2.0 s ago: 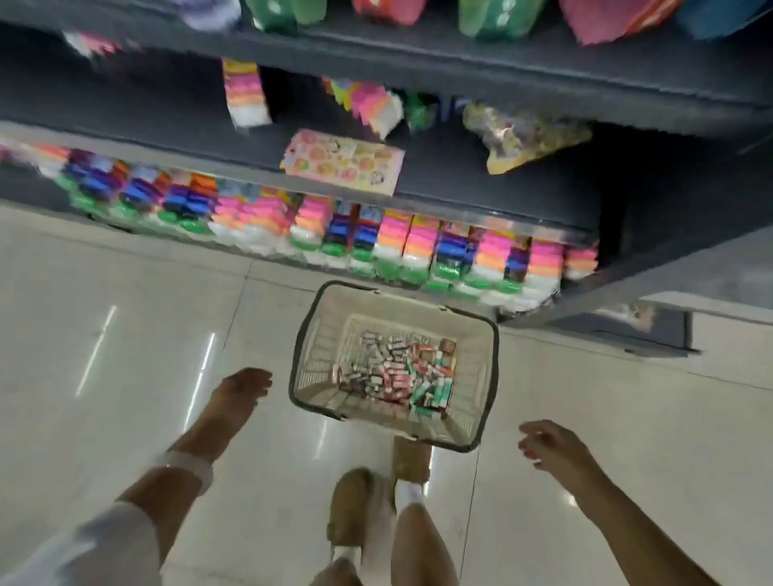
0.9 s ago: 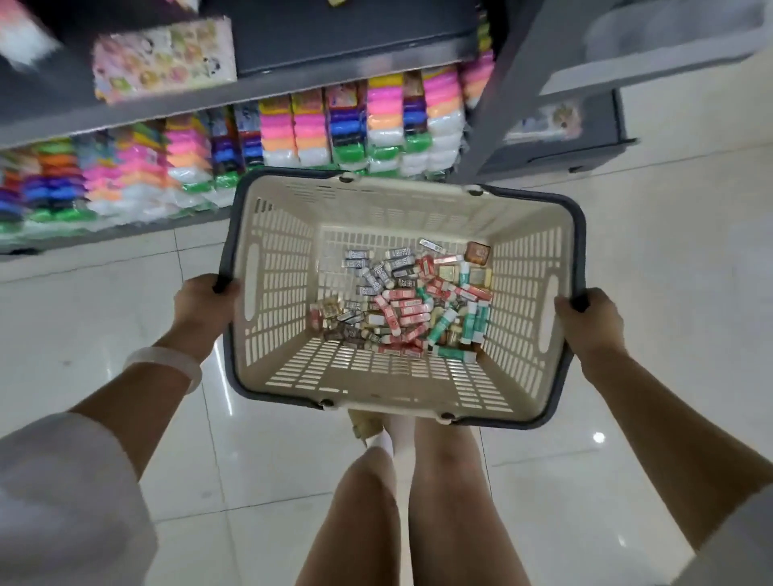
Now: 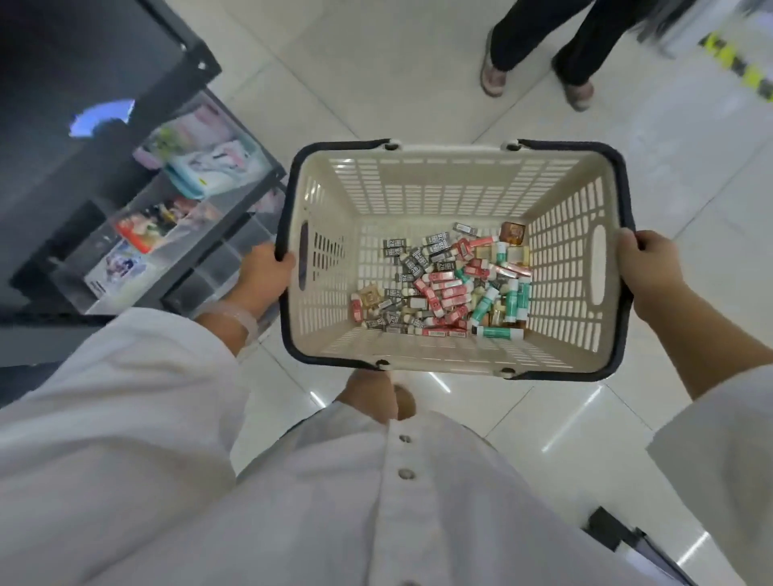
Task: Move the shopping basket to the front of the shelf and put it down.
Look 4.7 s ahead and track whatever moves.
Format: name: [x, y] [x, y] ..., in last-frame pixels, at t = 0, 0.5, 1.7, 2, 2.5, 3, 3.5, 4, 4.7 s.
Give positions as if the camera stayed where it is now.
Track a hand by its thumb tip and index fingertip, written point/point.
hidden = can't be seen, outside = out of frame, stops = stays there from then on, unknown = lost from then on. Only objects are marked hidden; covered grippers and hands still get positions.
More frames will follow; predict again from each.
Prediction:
beige shopping basket: [454, 263] [483, 40] outside outside outside outside outside outside outside
left hand: [290, 248]/[290, 252] [327, 18]/[326, 29] outside outside outside outside outside outside outside
right hand: [622, 228]/[609, 245] outside/[629, 17] outside outside outside outside outside outside outside

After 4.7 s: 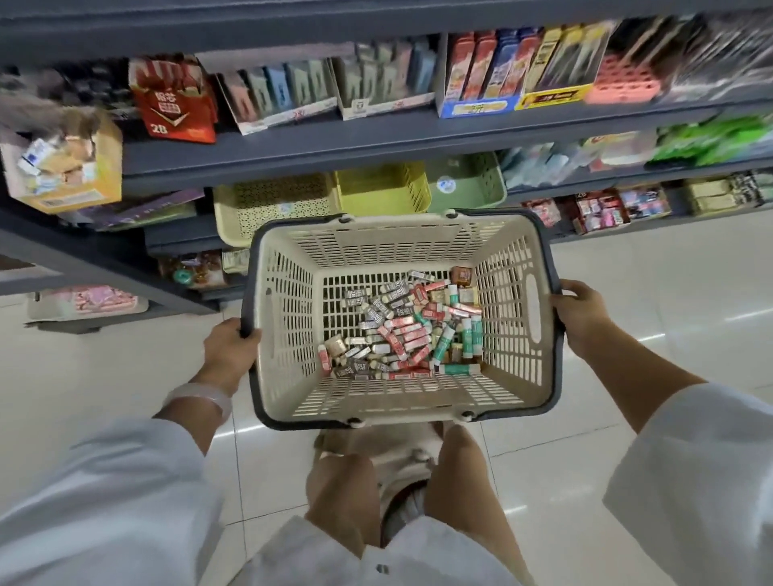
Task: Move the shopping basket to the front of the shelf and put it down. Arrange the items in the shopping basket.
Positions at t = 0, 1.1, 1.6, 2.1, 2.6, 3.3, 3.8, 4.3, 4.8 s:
beige shopping basket: [403, 319] [398, 329] [379, 338] stops
left hand: [257, 327]/[254, 325] [302, 343]/[301, 345] [353, 327]/[359, 329] [372, 315]/[370, 304] [375, 334]/[373, 326] [361, 313]/[357, 302] [371, 334]/[368, 310] [357, 348]/[354, 333] [360, 343]/[356, 334]
right hand: [551, 300]/[549, 284] [498, 287]/[493, 281] [457, 308]/[448, 310] [417, 316]/[403, 296] [418, 327]/[413, 326] [397, 312]/[396, 310] [392, 312]/[386, 301] [388, 320]/[384, 321] [383, 312]/[370, 302]

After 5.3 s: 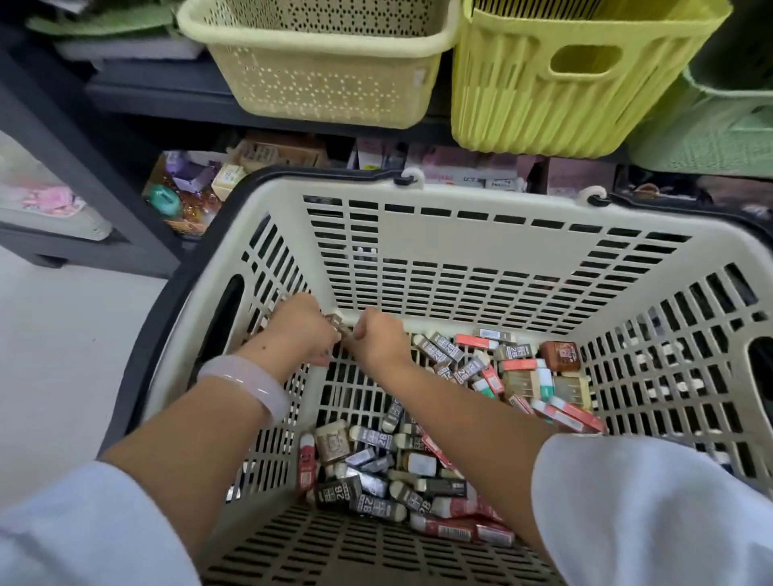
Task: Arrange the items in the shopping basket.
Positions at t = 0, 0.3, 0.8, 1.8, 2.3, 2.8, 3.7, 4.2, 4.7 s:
black 2B eraser: hidden [344, 335] [359, 344] [348, 332] stops
black 2B eraser: hidden hidden [396, 409] [395, 412] [362, 334] stops
black 2B eraser: hidden hidden hidden hidden hidden [427, 343] [379, 332] [374, 336] [373, 335]
black 2B eraser: hidden hidden hidden hidden hidden hidden [359, 347] [358, 361] [391, 339]
olive square eraser: [333, 441] [333, 441] [333, 441] [343, 389] [331, 402] [331, 409] [331, 420] stops
left hand: [330, 337]/[326, 336] [336, 342]/[327, 344] [351, 406]/[348, 388] [343, 385]/[345, 369] [332, 386]/[339, 369] [364, 405]/[377, 389] [362, 327]/[363, 330] [366, 351]/[359, 345] [381, 355]/[389, 361]
right hand: [345, 337]/[354, 338] [354, 335]/[339, 334] [373, 331]/[378, 322] [397, 407]/[385, 386] [359, 334]/[363, 340] [431, 331]/[434, 325] [377, 331]/[383, 326] [386, 325]/[378, 333] [397, 322]/[400, 323]

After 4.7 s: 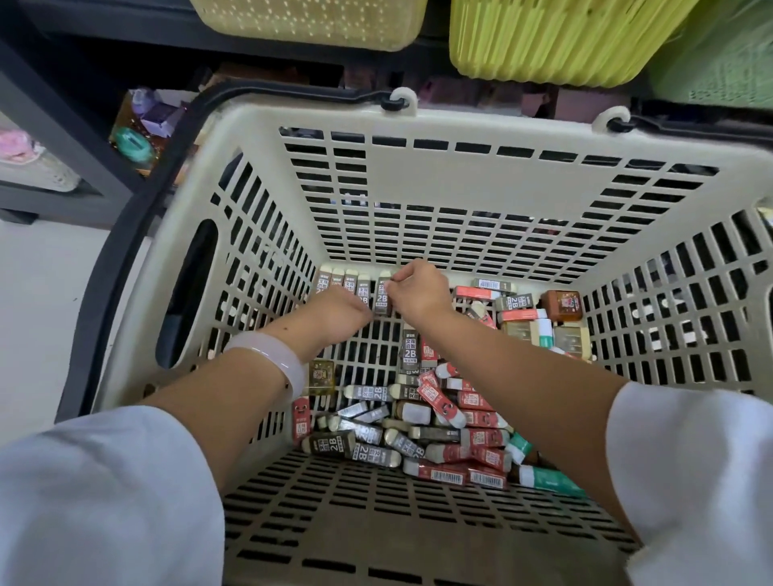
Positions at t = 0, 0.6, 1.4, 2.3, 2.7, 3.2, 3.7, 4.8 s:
black 2B eraser: [409, 350] [409, 350] [387, 294] stops
black 2B eraser: hidden hidden [367, 332] [402, 297] [403, 284] [402, 293] stops
red eraser: hidden hidden [427, 347] [427, 347] [427, 347] [427, 347] [424, 342] [388, 292]
left hand: [371, 311]/[380, 317] [382, 356]/[385, 355] [369, 334]/[369, 324] [409, 353]/[417, 341] [377, 328]/[395, 315] [404, 357]/[402, 356] [428, 350]/[422, 340] [399, 314]/[382, 315]
right hand: [388, 277]/[391, 278] [407, 321]/[384, 314] [406, 280]/[394, 267] [406, 289]/[409, 305] [409, 299]/[411, 303] [419, 325]/[424, 308] [425, 280]/[423, 276] [457, 279]/[454, 285]

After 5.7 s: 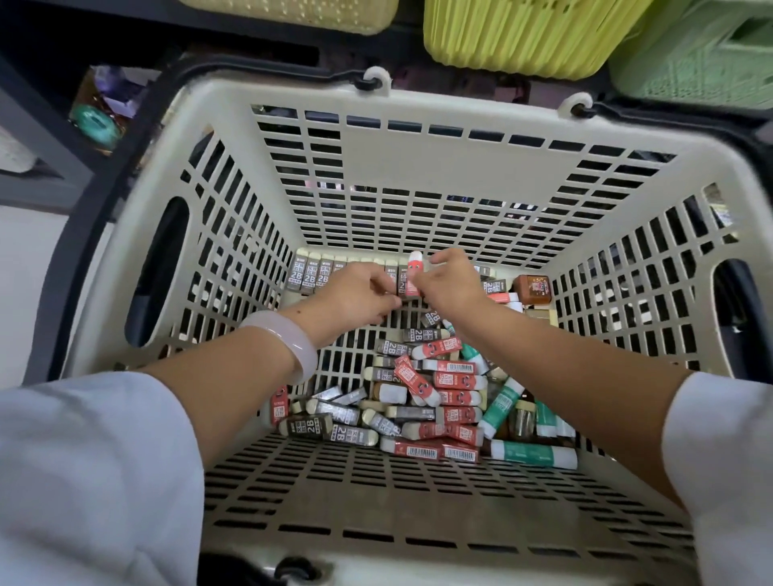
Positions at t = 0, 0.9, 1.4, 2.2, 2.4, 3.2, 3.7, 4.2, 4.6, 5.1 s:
black 2B eraser: hidden [378, 316] [383, 287] [389, 292] [390, 291] [389, 290] [390, 291] [397, 296] [400, 295] [406, 296]
black 2B eraser: hidden hidden hidden hidden hidden [453, 276] [442, 284] stops
left hand: [398, 298]/[397, 292] [371, 316]/[372, 309] [377, 297]/[375, 287] [382, 304]/[377, 302] [383, 303]/[378, 301] [384, 303]/[379, 298] [383, 303]/[379, 296] [389, 310]/[389, 302] [389, 310]/[389, 307] [398, 311]/[398, 307]
right hand: [409, 265]/[425, 260] [454, 277]/[443, 265] [450, 264]/[458, 260] [435, 280]/[436, 291] [436, 284]/[435, 292] [453, 282]/[449, 257] [455, 277]/[447, 253] [477, 307]/[470, 283] [470, 344]/[459, 285] [470, 370]/[456, 344]

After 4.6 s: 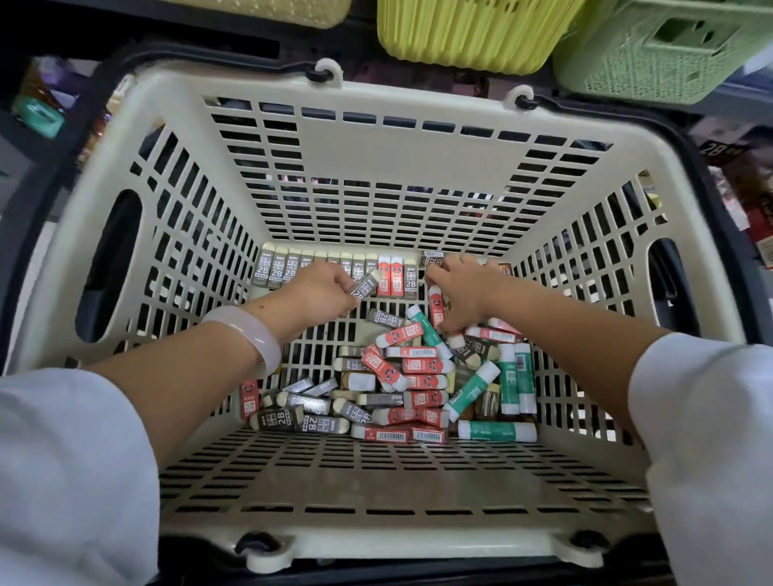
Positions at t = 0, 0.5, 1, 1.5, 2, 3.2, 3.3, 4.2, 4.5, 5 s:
black 2B eraser: [366, 285] [372, 285] [375, 284] [373, 284] [363, 269] [366, 282] [367, 280] [450, 278] [434, 277] [435, 278]
black 2B eraser: [435, 256] [435, 256] [435, 256] [435, 256] [435, 256] [432, 262] [428, 278] stops
red eraser: hidden hidden hidden [478, 313] [367, 350] [253, 401] stops
left hand: [356, 300]/[356, 297] [365, 300]/[364, 296] [370, 296]/[366, 291] [367, 296]/[364, 290] [358, 281]/[354, 277] [361, 291]/[357, 288] [362, 292]/[359, 290] [360, 303]/[378, 298] [361, 311]/[374, 300] [343, 293]/[352, 282]
right hand: [437, 331]/[426, 275] [435, 354]/[422, 331] [475, 300]/[472, 265] [480, 329]/[472, 304] [373, 366]/[360, 338] [433, 259]/[445, 265] [425, 267]/[434, 267] [452, 269]/[455, 263] [442, 274]/[438, 262] [426, 292]/[431, 262]

